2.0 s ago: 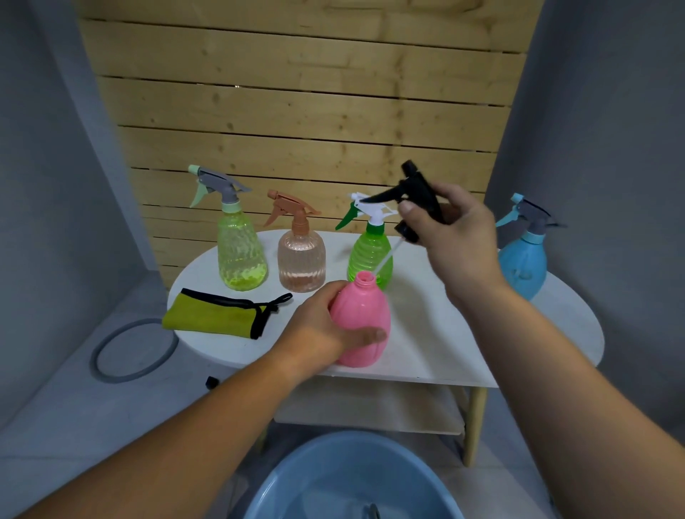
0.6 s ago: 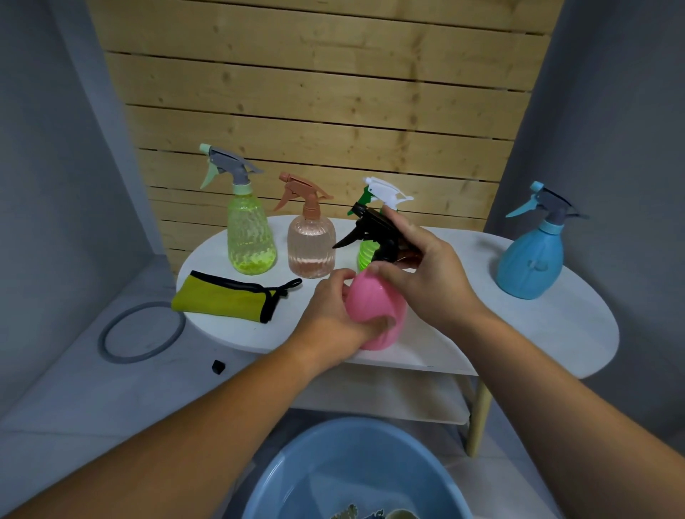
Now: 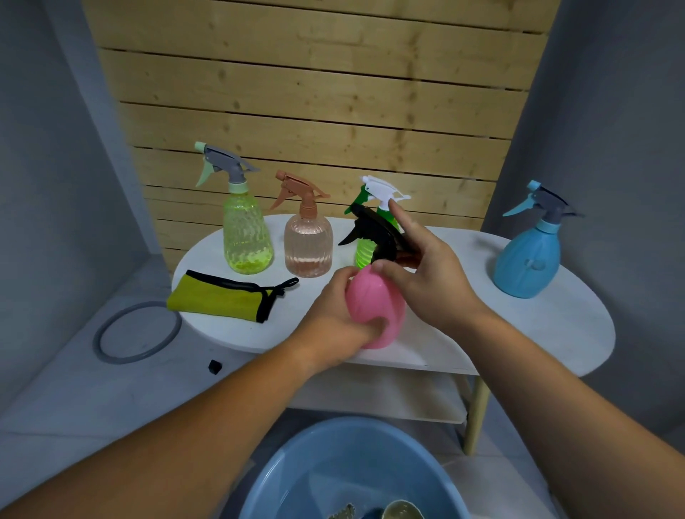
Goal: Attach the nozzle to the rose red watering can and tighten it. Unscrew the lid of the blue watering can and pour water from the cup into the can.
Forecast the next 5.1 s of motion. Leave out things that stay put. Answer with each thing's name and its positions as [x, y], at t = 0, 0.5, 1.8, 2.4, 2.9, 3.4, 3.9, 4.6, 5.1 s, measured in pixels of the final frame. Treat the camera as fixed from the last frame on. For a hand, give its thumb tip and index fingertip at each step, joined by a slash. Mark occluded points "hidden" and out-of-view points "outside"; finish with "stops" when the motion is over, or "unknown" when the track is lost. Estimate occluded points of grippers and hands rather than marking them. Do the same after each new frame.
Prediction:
pink spray bottle body: [375, 306] [377, 305] [383, 305] [384, 303] [390, 301] [443, 269] [450, 253] stops
black spray nozzle: [376, 231] [374, 230] [379, 231] [380, 231] [395, 229] [459, 205] [458, 194] stops
left hand: [387, 323]/[367, 273] [403, 326]/[370, 276] [399, 323]/[382, 271] [417, 328]/[381, 272] [414, 325]/[386, 267] [462, 293]/[441, 246] [473, 269]/[444, 231] [482, 270]/[436, 239] [511, 275]/[488, 254]
right hand: [374, 265]/[388, 201] [378, 264]/[385, 207] [383, 265]/[393, 211] [385, 262]/[396, 210] [399, 259]/[406, 234] [457, 231]/[470, 209] [460, 216]/[470, 191] [459, 216]/[477, 183] [561, 223]/[564, 226]

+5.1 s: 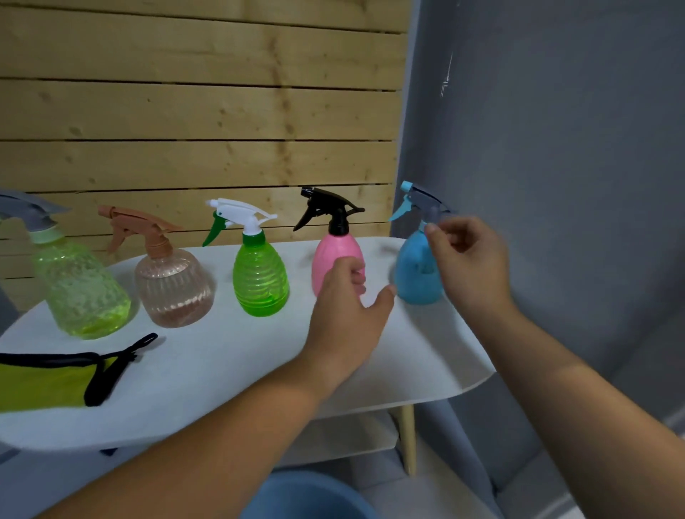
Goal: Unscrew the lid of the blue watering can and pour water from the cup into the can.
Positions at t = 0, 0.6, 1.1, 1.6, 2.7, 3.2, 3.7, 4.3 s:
blue spray bottle body: [416, 270] [422, 268] [395, 349] outside outside outside stops
grey and blue spray nozzle: [424, 203] [422, 204] [389, 241] [243, 357] [254, 365] [255, 362] [258, 359] [261, 356]
left hand: [391, 288]/[366, 269] [431, 272]/[409, 249] [439, 378]/[388, 315] outside/[246, 479] outside/[230, 450] outside/[244, 458] outside/[248, 460] outside/[244, 463]
right hand: [429, 225]/[435, 226] [422, 231]/[425, 227] [386, 281]/[396, 283] [223, 401]/[229, 394] [227, 408]/[228, 399] [226, 410]/[227, 400] stops

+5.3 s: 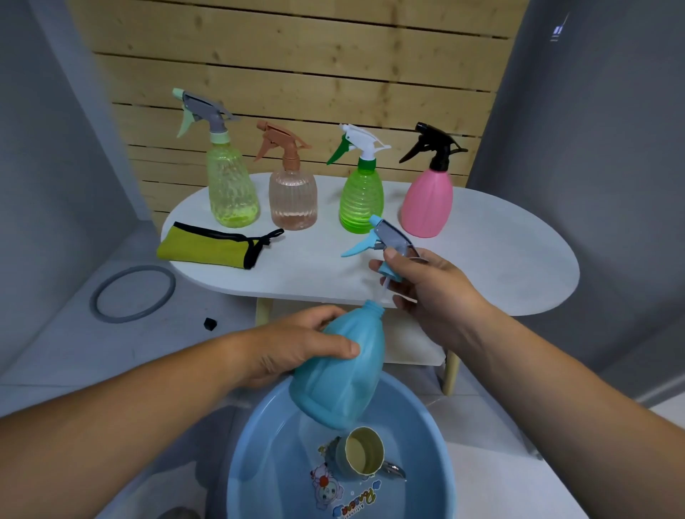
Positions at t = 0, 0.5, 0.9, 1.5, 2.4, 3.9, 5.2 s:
blue spray bottle body: [340, 367] [293, 360] [297, 362] [315, 361] [308, 472] [309, 476] [286, 448]
grey and blue spray nozzle: [391, 242] [420, 238] [401, 252] [394, 261] stops
beige cup with ring handle: [360, 452] [360, 452] [360, 452] [360, 452] [363, 460] [356, 431] [340, 484]
left hand: [358, 352]/[360, 328] [318, 345]/[314, 328] [323, 348]/[318, 328] [336, 356]/[329, 325] [332, 478]/[313, 445] [326, 481]/[313, 445] [301, 446]/[281, 417]
right hand: [384, 251]/[385, 251] [397, 238]/[413, 258] [383, 246]/[410, 264] [394, 263]/[403, 291] [368, 448]/[381, 463] [370, 437]/[369, 441] [373, 473]/[373, 486]

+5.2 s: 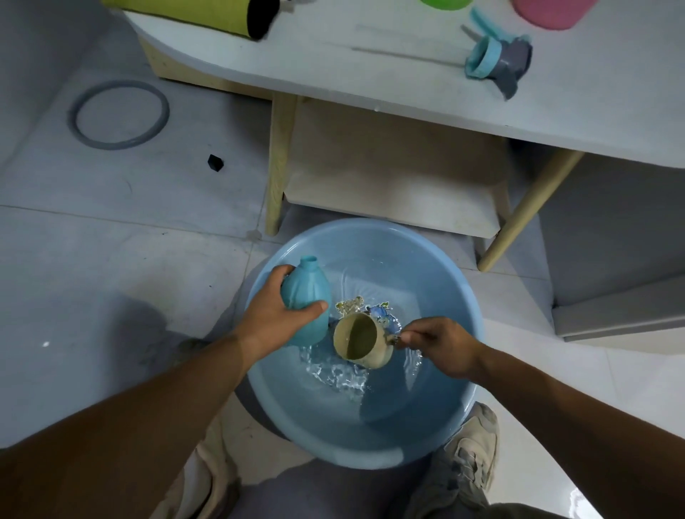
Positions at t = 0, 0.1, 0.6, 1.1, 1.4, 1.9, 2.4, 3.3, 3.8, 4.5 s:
blue spray bottle body: [306, 301] [307, 303] [332, 307] [357, 298] [358, 300] [358, 301] [356, 302] [357, 302] [353, 302] [325, 309]
beige cup with ring handle: [362, 340] [366, 340] [405, 287] [428, 252] [436, 250] [443, 243] [444, 232] [429, 223] [406, 231] [390, 288]
left hand: [323, 301]/[300, 269] [323, 303]/[300, 269] [358, 329]/[336, 272] [377, 324]/[355, 264] [379, 326]/[358, 266] [380, 328]/[358, 268] [378, 328]/[356, 271] [377, 329]/[355, 271] [374, 327]/[351, 272] [347, 328]/[324, 280]
right hand: [401, 336]/[398, 346] [408, 338]/[404, 349] [473, 294]/[459, 311] [499, 263]/[494, 291] [501, 265]/[493, 287] [502, 262]/[491, 269] [505, 263]/[488, 261] [489, 269]/[481, 259] [465, 275]/[467, 276] [396, 298]/[398, 300]

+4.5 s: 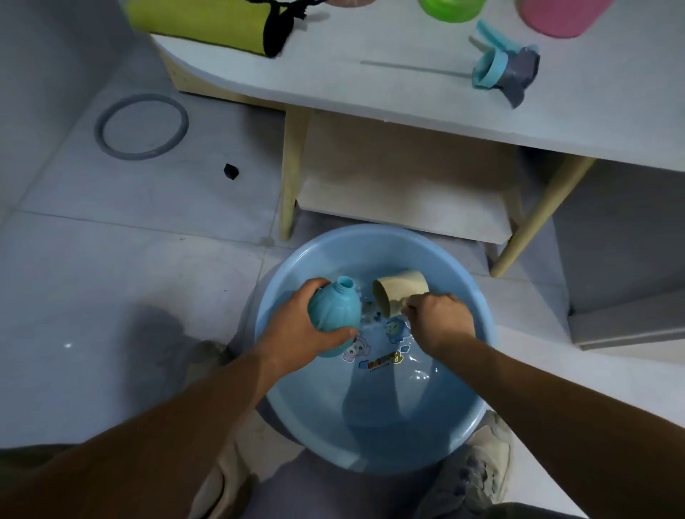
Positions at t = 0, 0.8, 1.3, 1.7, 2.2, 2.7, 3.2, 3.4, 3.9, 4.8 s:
blue spray bottle body: [335, 314] [323, 318] [340, 314] [366, 306] [367, 303] [369, 301] [368, 302] stops
beige cup with ring handle: [400, 293] [368, 311] [393, 274] [421, 248] [427, 239] [428, 240] [431, 235] [432, 232] [432, 228] [425, 224]
left hand: [357, 332]/[334, 285] [343, 334]/[323, 288] [359, 334]/[337, 284] [387, 329]/[364, 276] [390, 326]/[365, 271] [391, 323]/[367, 269] [391, 326]/[365, 270] stops
right hand: [406, 303]/[408, 306] [392, 318]/[393, 333] [443, 286]/[433, 297] [490, 266]/[479, 288] [494, 260]/[486, 278] [495, 263]/[481, 271] [496, 262]/[476, 250] [497, 262]/[479, 250] [494, 263]/[480, 254] [492, 267]/[482, 260]

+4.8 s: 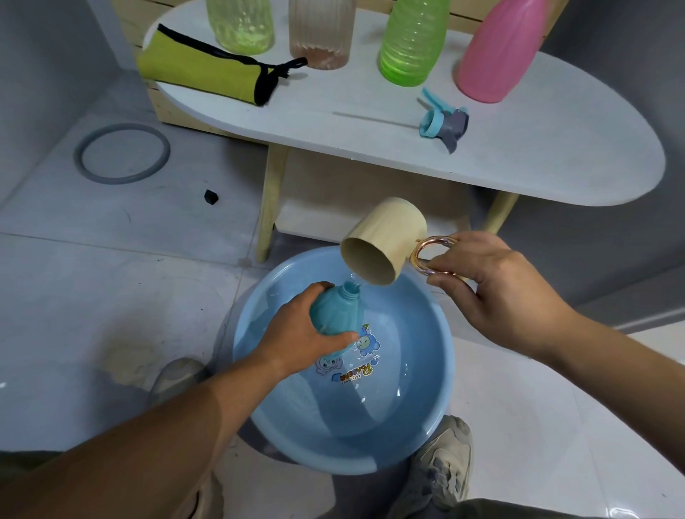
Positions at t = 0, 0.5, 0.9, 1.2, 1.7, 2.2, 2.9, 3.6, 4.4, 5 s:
blue spray bottle body: [336, 315] [335, 315] [325, 316] [314, 317] [308, 320] [299, 319] [327, 314] [334, 310] stops
beige cup with ring handle: [384, 241] [374, 246] [377, 283] [373, 306] [367, 310] [342, 330] [377, 267] [378, 254] [383, 251] [382, 248]
left hand: [357, 334]/[335, 289] [359, 335]/[335, 287] [346, 338]/[323, 289] [336, 335]/[315, 295] [328, 335]/[307, 297] [319, 334]/[296, 296] [346, 334]/[326, 290] [355, 329]/[332, 284] stops
right hand: [436, 275]/[430, 270] [426, 280]/[422, 280] [406, 295]/[411, 313] [383, 314]/[383, 321] [376, 331]/[377, 334] [364, 333]/[363, 347] [426, 280]/[419, 293] [429, 271]/[427, 285] [431, 272]/[421, 274] [428, 275]/[417, 269]

